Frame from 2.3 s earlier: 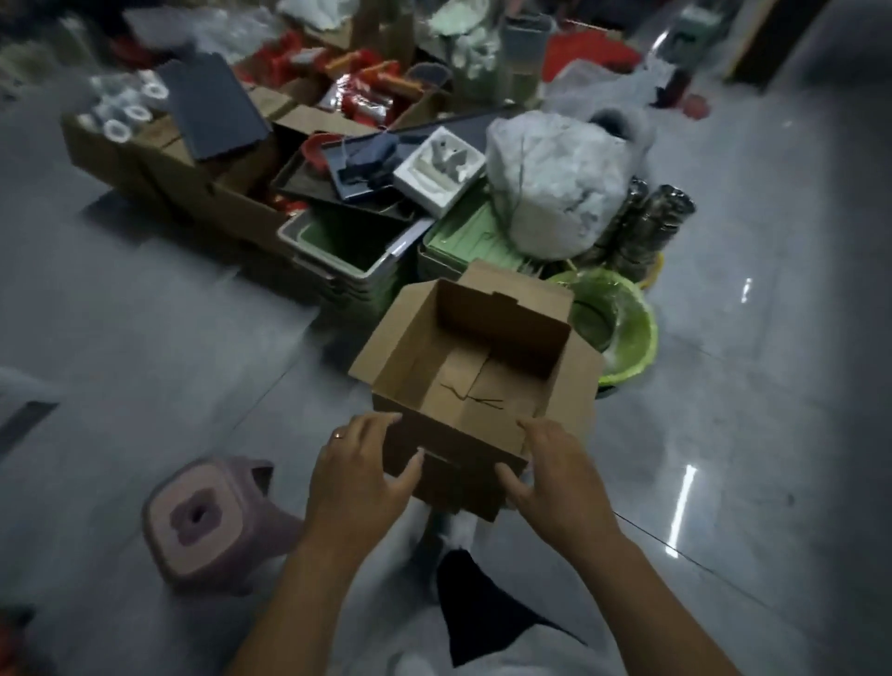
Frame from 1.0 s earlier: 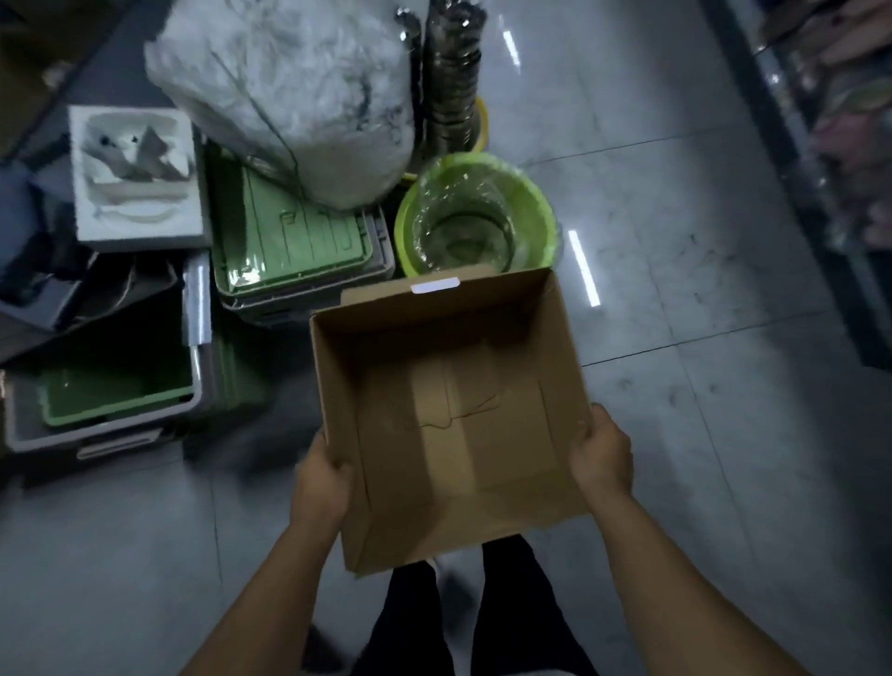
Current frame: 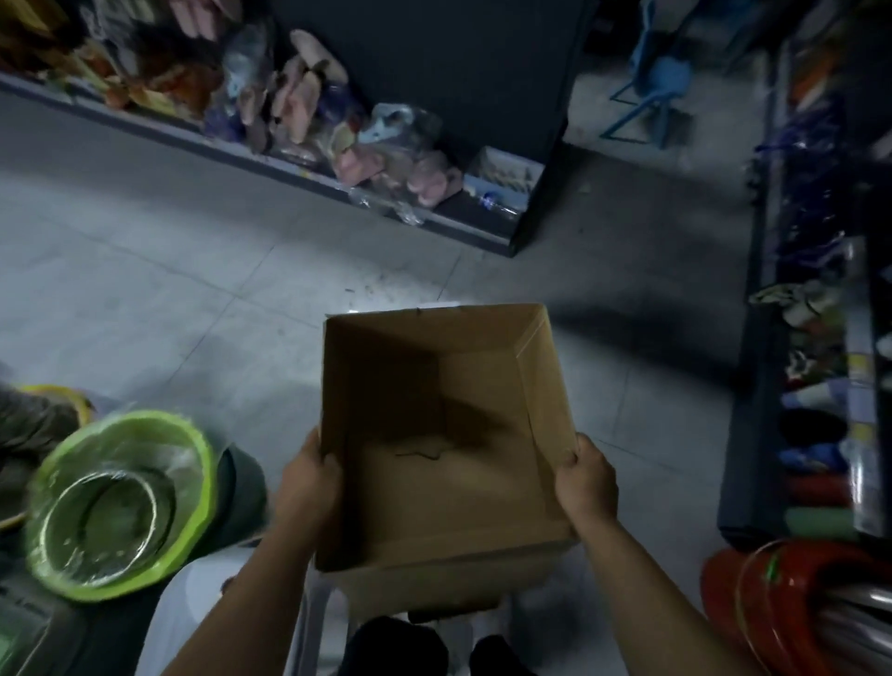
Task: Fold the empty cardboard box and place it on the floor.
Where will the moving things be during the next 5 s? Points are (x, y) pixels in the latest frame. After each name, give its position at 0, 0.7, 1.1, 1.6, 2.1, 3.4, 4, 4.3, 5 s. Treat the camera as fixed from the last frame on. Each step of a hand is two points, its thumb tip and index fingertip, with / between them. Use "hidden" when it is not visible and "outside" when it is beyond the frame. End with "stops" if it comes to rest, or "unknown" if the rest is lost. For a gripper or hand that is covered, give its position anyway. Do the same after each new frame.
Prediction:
white and brown cardboard box: (446, 446) (501, 384) (501, 396) (503, 365) (502, 359) (494, 375) (489, 384) stops
left hand: (331, 451)/(334, 430) (448, 373)/(449, 367) (452, 394)/(449, 396) (483, 402)/(489, 402) (474, 385)/(475, 372) (469, 388)/(459, 372) (472, 391)/(469, 377) (465, 339)/(455, 327) (462, 324)/(463, 315)
right hand: (576, 451)/(562, 454) (566, 409)/(563, 399) (555, 411)/(555, 406) (500, 407)/(507, 396) (512, 400)/(502, 391) (519, 393)/(528, 379) (503, 399)/(504, 394) (519, 356)/(527, 344) (537, 337)/(542, 327)

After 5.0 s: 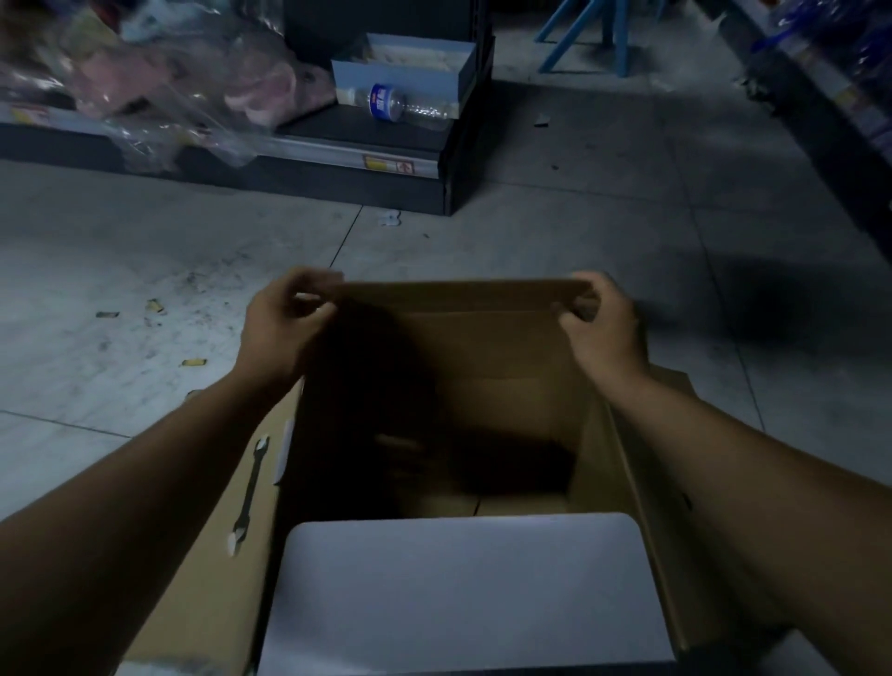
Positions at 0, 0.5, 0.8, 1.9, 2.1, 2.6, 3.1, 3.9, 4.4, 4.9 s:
white and brown cardboard box: (457, 481) (456, 476) (459, 475) (423, 366) (422, 366) (422, 374) (416, 355) (382, 345) (394, 342) (394, 346)
left hand: (334, 305)/(336, 279) (353, 417)/(357, 381) (488, 514)/(478, 467) (478, 463)/(458, 384) (476, 463)/(460, 385) (473, 455)/(460, 391) (233, 372)/(238, 373) (284, 366)/(270, 331) (272, 360)/(271, 341) (280, 347)/(283, 335)
right hand: (561, 312)/(566, 281) (525, 409)/(525, 363) (538, 400)/(535, 355) (639, 402)/(629, 414) (661, 369)/(654, 372) (585, 315)/(561, 310) (430, 454)/(418, 394) (266, 392)/(266, 348) (304, 405)/(308, 374) (309, 387)/(311, 369)

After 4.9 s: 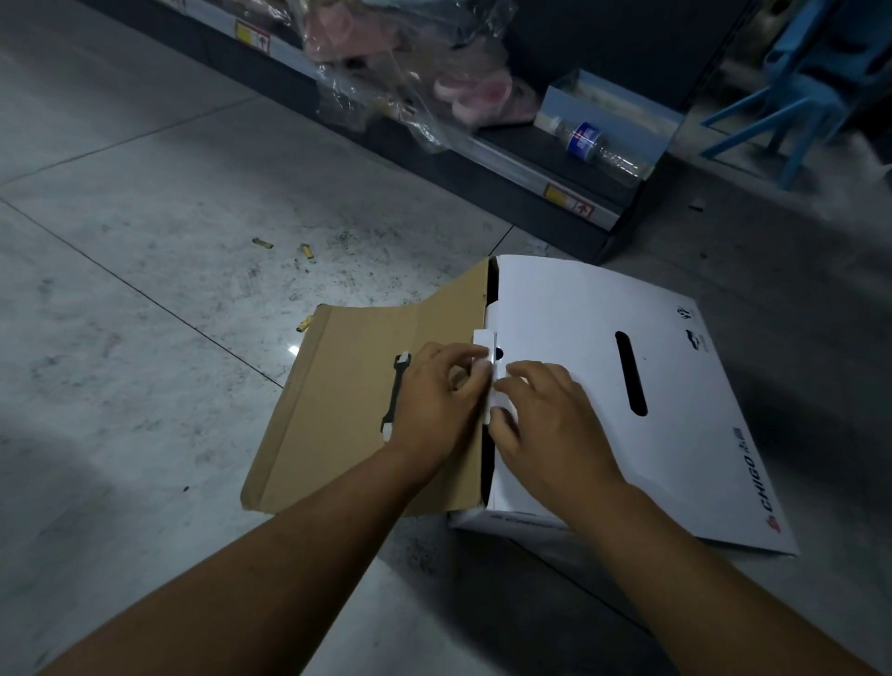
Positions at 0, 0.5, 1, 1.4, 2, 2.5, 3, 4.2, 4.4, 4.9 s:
white and brown cardboard box: (596, 404) (597, 403) (597, 404) (600, 404) (598, 405) (605, 413) (618, 428) (657, 436) (653, 427) (668, 390)
left hand: (483, 360)/(486, 349) (479, 358)/(476, 338) (486, 359)/(483, 339) (487, 358)/(486, 341) (506, 368)/(502, 367) (409, 493)/(400, 525) (319, 362)/(268, 335) (561, 443)/(517, 392) (560, 425)/(513, 404) (582, 363)/(539, 366)
right hand: (500, 412)/(501, 393) (491, 415)/(506, 386) (499, 414)/(505, 381) (569, 381)/(613, 363) (561, 382)/(599, 366) (524, 456)/(534, 415) (512, 468)/(511, 425) (753, 520)/(734, 529) (751, 513)/(735, 519) (775, 459)/(771, 473)

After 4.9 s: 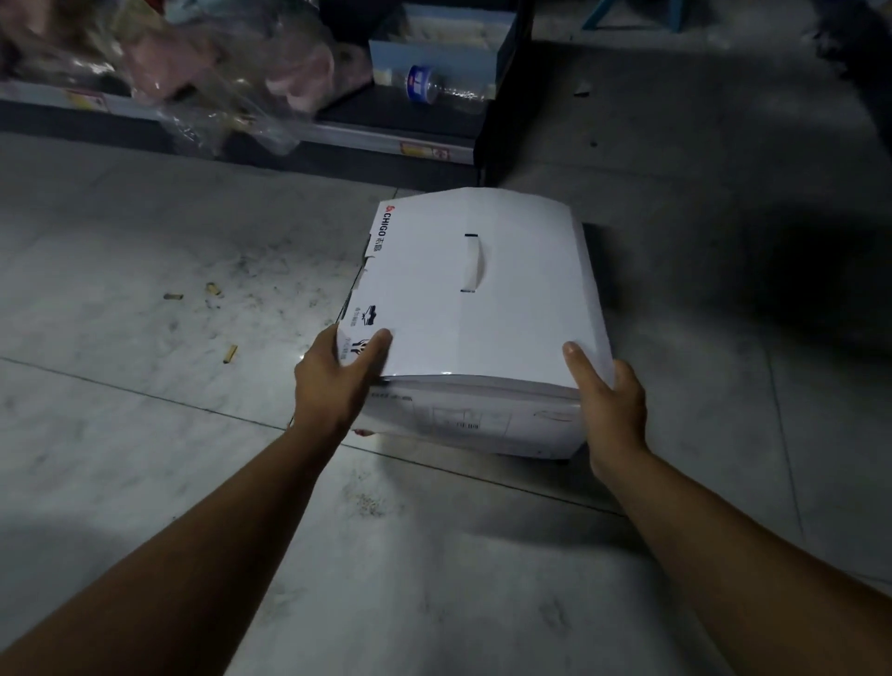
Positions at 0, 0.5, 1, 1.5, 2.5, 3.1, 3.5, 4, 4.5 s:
white and brown cardboard box: (474, 321) hidden hidden hidden hidden outside outside outside outside

